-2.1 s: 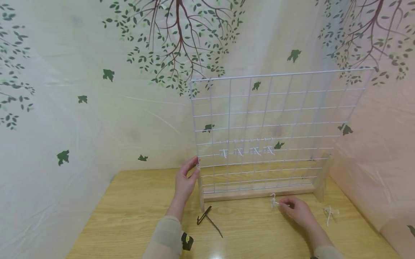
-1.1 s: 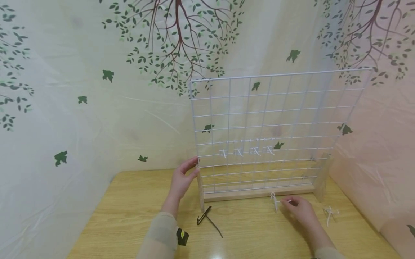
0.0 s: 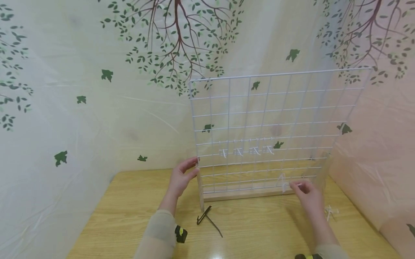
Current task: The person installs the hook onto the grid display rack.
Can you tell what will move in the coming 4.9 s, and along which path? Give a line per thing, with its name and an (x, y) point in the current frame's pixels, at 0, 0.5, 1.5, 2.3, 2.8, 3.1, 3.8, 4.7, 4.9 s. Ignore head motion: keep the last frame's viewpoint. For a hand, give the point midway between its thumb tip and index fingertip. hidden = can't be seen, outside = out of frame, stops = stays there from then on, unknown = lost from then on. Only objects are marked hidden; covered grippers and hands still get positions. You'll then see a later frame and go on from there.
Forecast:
white wire hook: (284, 184) (289, 173) (288, 151) (288, 142) (284, 144) stops
right hand: (293, 183) (297, 172) (295, 153) (296, 144) (289, 145) (286, 150) (281, 165) (287, 181) (294, 184)

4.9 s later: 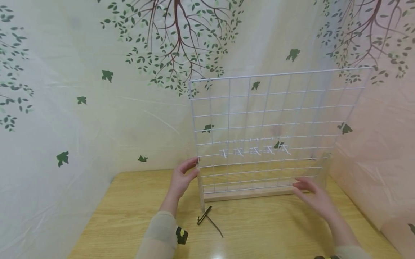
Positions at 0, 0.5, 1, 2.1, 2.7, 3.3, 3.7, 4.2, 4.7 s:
white wire hook: hidden hidden hidden (329, 213) (330, 212) (333, 212) (335, 211) (338, 213) (337, 214)
right hand: (295, 184) (307, 190) (316, 197) (331, 211) (333, 217) (337, 219) (340, 218) (346, 216) (343, 214)

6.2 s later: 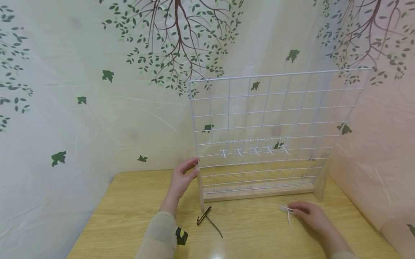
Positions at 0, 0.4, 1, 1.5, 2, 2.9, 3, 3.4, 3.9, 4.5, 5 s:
right hand: (290, 207) (289, 204) (293, 206) (295, 210) (294, 215) (290, 218) (290, 218) (290, 218) (291, 220) (292, 217) (293, 214)

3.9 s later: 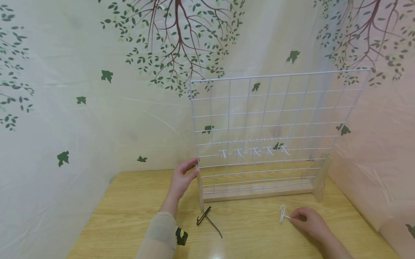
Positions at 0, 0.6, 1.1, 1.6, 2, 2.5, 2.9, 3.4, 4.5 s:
white wire hook: (284, 214) (284, 215) (285, 216) (288, 215) (297, 208) (309, 191) (310, 180) (310, 162) (300, 149)
right hand: (291, 220) (292, 217) (293, 214) (294, 213) (305, 204) (319, 190) (321, 181) (320, 164) (305, 151)

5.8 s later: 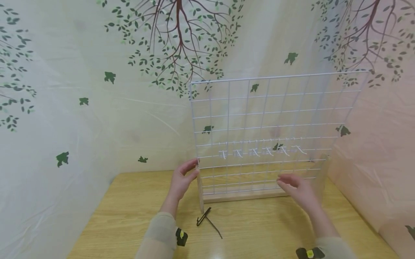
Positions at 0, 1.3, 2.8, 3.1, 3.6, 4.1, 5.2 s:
right hand: (279, 179) (235, 201) (214, 220) (213, 223) (212, 227) (216, 225) (217, 224)

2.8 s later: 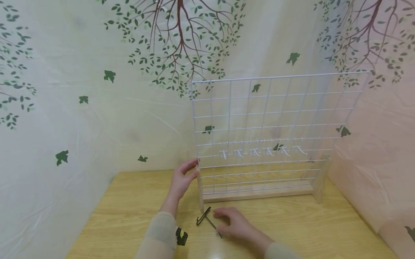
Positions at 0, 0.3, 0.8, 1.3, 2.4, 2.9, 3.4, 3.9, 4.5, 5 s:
black wire hook: (207, 219) (207, 219) (207, 220) (206, 219) (206, 224) (209, 225) (216, 213) (229, 203) (243, 194) (264, 184)
right hand: (215, 220) (214, 223) (213, 227) (217, 226) (218, 225) (220, 222) (227, 209) (239, 199) (254, 192) (276, 184)

